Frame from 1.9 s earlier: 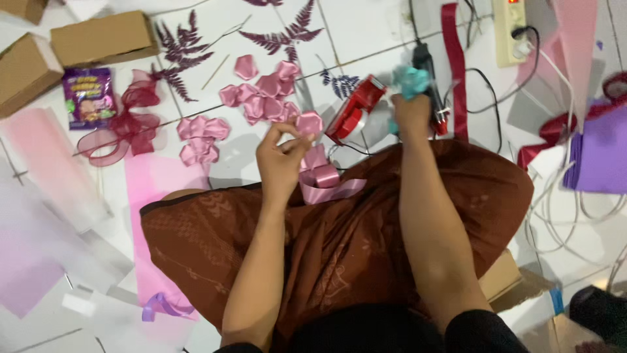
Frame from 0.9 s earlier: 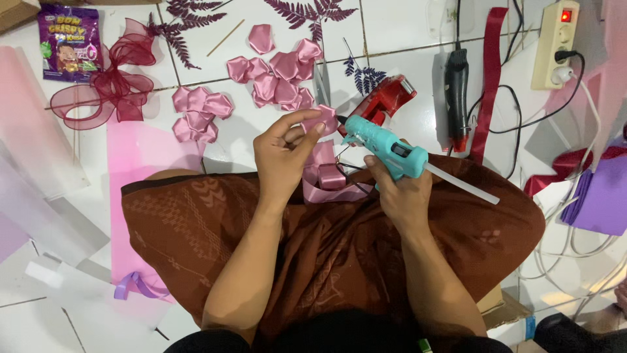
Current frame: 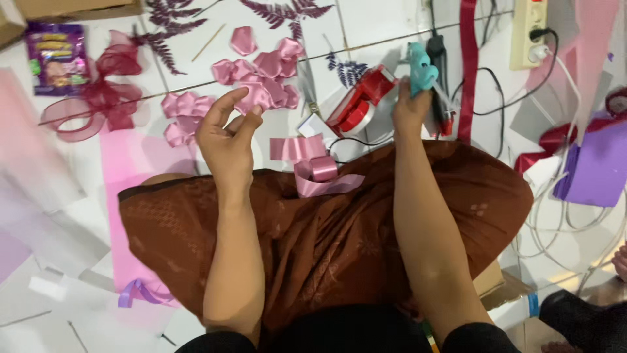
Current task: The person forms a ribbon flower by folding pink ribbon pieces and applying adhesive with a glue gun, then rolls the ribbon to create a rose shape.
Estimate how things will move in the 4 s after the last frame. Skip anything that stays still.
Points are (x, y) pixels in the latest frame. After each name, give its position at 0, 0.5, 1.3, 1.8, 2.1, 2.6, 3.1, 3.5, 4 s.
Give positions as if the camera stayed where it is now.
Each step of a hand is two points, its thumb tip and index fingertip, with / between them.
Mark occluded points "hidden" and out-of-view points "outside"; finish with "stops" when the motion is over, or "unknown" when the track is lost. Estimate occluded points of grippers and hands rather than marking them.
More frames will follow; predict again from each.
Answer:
pink satin ribbon petal: (254, 99) (223, 95) (272, 107) (312, 119) (318, 124) (321, 133) (322, 134) (324, 138) (305, 123)
pink satin ribbon petal: (288, 97) (281, 96) (348, 133) (356, 134) (349, 134) (346, 131) (346, 133) (345, 135) (328, 125)
left hand: (259, 110)/(244, 92) (230, 105)/(210, 87) (278, 112)/(266, 95) (317, 128)/(309, 108) (327, 132)/(324, 113) (327, 134)/(329, 119) (339, 146)/(332, 119) (338, 147)/(337, 125) (315, 135)/(296, 101)
right hand: (402, 75)/(407, 75) (278, 102)/(282, 97) (350, 134)/(361, 103) (353, 127)/(358, 108) (348, 126)/(356, 119) (340, 130)/(356, 108) (336, 135)/(350, 116) (333, 143)/(339, 133) (371, 132)/(376, 129)

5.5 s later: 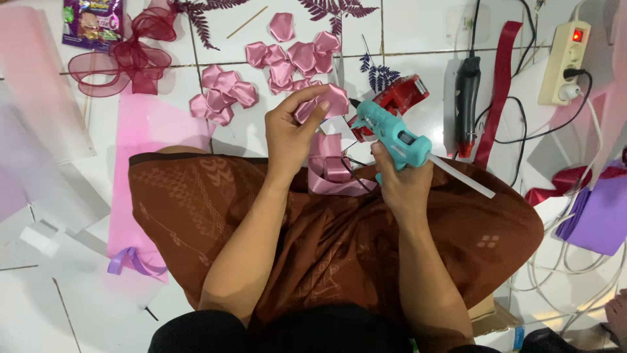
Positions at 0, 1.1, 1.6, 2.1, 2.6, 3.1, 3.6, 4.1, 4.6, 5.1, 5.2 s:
teal hot glue gun: (392, 134) (469, 99) (448, 101) stops
pink satin ribbon petal: (312, 106) (282, 83) (210, 80) (159, 85) (277, 103) (311, 117) (309, 126) (311, 127) (311, 124) (317, 138) (319, 140)
pink satin ribbon petal: (333, 100) (300, 82) (221, 66) (170, 71) (296, 97) (331, 113) (330, 126) (329, 128) (331, 123) (334, 135) (333, 136)
pink satin ribbon petal: (316, 92) (316, 92) (316, 92) (309, 97) (345, 139) (365, 122) (360, 138) (353, 131) stops
left hand: (329, 105)/(326, 88) (285, 88)/(286, 74) (226, 79)/(216, 67) (176, 82)/(163, 72) (296, 102)/(293, 81) (336, 126)/(338, 104) (328, 134)/(338, 112) (340, 135)/(345, 116) (343, 131)/(333, 91) (344, 141)/(342, 124) (339, 133)/(336, 123)
right hand: (378, 143)/(380, 158) (465, 92)/(449, 114) (413, 130)/(410, 132) (306, 99)/(306, 103) (353, 132)/(355, 127) (372, 116)/(387, 109) (359, 131)/(369, 112) (354, 123)/(368, 114) (351, 123)/(366, 112) (340, 140)/(344, 135) (342, 142)/(349, 130)

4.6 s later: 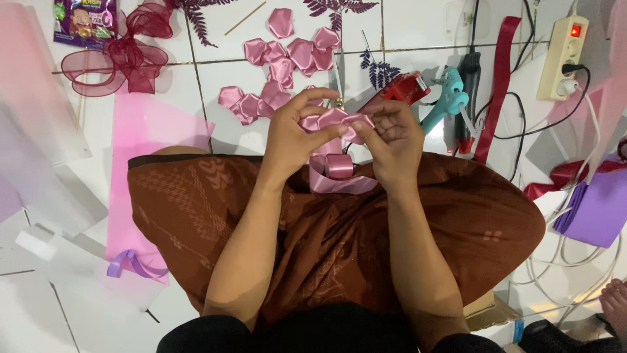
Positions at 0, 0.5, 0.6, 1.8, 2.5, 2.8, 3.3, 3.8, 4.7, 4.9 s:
teal hot glue gun: (450, 96) (450, 96) (450, 96) (391, 127) (387, 130) (431, 114) (450, 101) stops
pink satin ribbon petal: (315, 123) (321, 137) (322, 138) (297, 117) (298, 115) (297, 108) (266, 95) (263, 105) (326, 139) (328, 139)
pink satin ribbon petal: (335, 121) (337, 133) (335, 134) (311, 108) (313, 108) (310, 101) (275, 86) (273, 96) (338, 139) (340, 140)
pink satin ribbon petal: (359, 126) (357, 134) (357, 131) (324, 102) (325, 99) (323, 95) (286, 78) (283, 91) (352, 140) (352, 141)
pink satin ribbon petal: (309, 95) (309, 95) (309, 95) (309, 95) (309, 95) (309, 95) (309, 95) (310, 96) (380, 142) (375, 145)
left hand: (347, 128)/(336, 89) (348, 138)/(345, 122) (342, 131)/(339, 121) (327, 123)/(326, 96) (328, 119)/(330, 94) (322, 112)/(319, 91) (287, 92)/(280, 75) (285, 100)/(277, 77) (358, 151)/(359, 128) (356, 151)/(360, 130)
right hand: (354, 121)/(369, 110) (343, 138)/(347, 133) (345, 140)/(352, 127) (370, 136)/(375, 149) (374, 142)/(384, 156) (412, 120)/(406, 140) (412, 114)/(428, 120) (316, 102)/(320, 90) (380, 146)/(393, 118) (373, 146)/(387, 123)

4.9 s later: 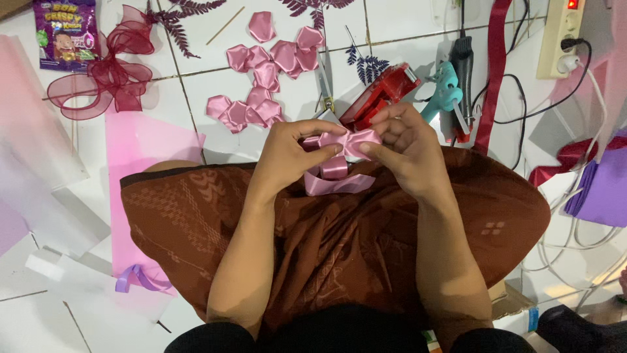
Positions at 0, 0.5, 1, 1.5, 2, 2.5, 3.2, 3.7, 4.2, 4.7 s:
teal hot glue gun: (446, 91) (446, 91) (446, 91) (446, 91) (446, 91) (446, 91) (446, 91) (457, 83) (384, 130) (366, 131)
pink satin ribbon petal: (312, 142) (311, 145) (312, 140) (311, 146) (305, 148) (235, 106) (209, 111) stops
pink satin ribbon petal: (325, 141) (323, 143) (323, 137) (321, 142) (313, 141) (243, 99) hidden hidden (209, 99) (209, 99)
pink satin ribbon petal: (337, 142) (335, 146) (334, 137) (332, 142) (324, 139) (251, 95) hidden hidden (222, 96) (222, 96)
pink satin ribbon petal: (363, 143) (357, 146) (359, 142) (353, 140) (346, 137) (262, 99) hidden hidden hidden (232, 123)
pink satin ribbon petal: (265, 75) (265, 75) (265, 75) (265, 75) (265, 75) (265, 75) (263, 67) (253, 68) (282, 108) (296, 103)
left hand: (343, 151)/(345, 129) (343, 154)/(346, 134) (343, 147)/(342, 113) (342, 145)/(345, 134) (335, 143)/(332, 139) (265, 111)/(259, 110) (268, 74)/(251, 66) (255, 68)/(249, 67) (288, 109)/(285, 93) (306, 111)/(302, 87)
right hand: (361, 145)/(374, 119) (354, 151)/(369, 120) (340, 153)/(346, 141) (334, 153)/(338, 151) (329, 149)/(328, 138) (343, 134)/(342, 127) (427, 125)/(456, 121) (455, 87)/(448, 102) (364, 137)/(358, 147) (353, 138)/(356, 152)

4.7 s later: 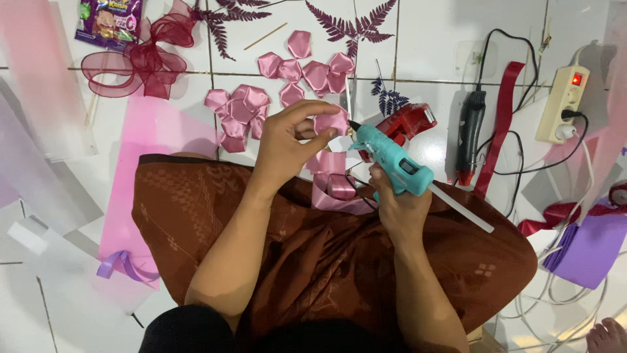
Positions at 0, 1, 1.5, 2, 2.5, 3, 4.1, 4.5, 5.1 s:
teal hot glue gun: (392, 161) (465, 124) (456, 130) (456, 130) (456, 130) (456, 130) (456, 130) (457, 127) (402, 158)
pink satin ribbon petal: (331, 123) (296, 102) (269, 97) (265, 92) (346, 139) (359, 150) (332, 127) (320, 129) (317, 123)
pink satin ribbon petal: (341, 65) (341, 65) (341, 65) (338, 69) (390, 159) (379, 150) (352, 122) (341, 123) (339, 113)
left hand: (337, 132)/(339, 109) (296, 109)/(292, 85) (277, 94)/(271, 68) (277, 101)/(274, 76) (353, 140)/(355, 125) (365, 149)/(367, 136) (337, 125)/(339, 114) (339, 126)/(336, 112) (342, 123)/(336, 103)
right hand: (374, 164)/(373, 177) (452, 119)/(446, 126) (373, 140)/(381, 153) (330, 79)/(325, 54) (398, 161)/(406, 153) (384, 151)/(393, 146) (417, 167)/(427, 174) (435, 134)/(435, 141) (383, 159)/(386, 167)

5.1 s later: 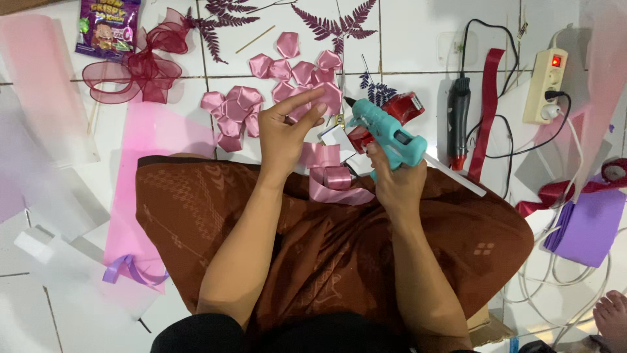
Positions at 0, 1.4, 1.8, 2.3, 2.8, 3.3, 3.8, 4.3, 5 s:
teal hot glue gun: (388, 134) (439, 110) stops
pink satin ribbon petal: (304, 102) (228, 74) (223, 80) (289, 92) (335, 118) (337, 121) (342, 126) (335, 138) (293, 110)
pink satin ribbon petal: (326, 98) (226, 64) (228, 71) (302, 89) (373, 114) (371, 118) (373, 123) (362, 138) (306, 96)
pink satin ribbon petal: (283, 92) (283, 92) (284, 98) (354, 149) (390, 140) (385, 133) (386, 139) (378, 143) (311, 83)
left hand: (329, 107)/(322, 88) (247, 74)/(243, 61) (245, 79)/(237, 65) (319, 101)/(317, 85) (362, 129)/(366, 114) (371, 136)/(369, 115) (378, 143)/(371, 113) (364, 156)/(366, 121) (303, 101)/(294, 104)
right hand: (372, 140)/(376, 149) (390, 147)/(394, 156) (291, 102)/(296, 91) (355, 159)/(366, 134) (391, 143)/(409, 128) (381, 137)/(399, 130) (378, 138)/(382, 136) (367, 147)/(368, 144) (415, 132)/(436, 130)

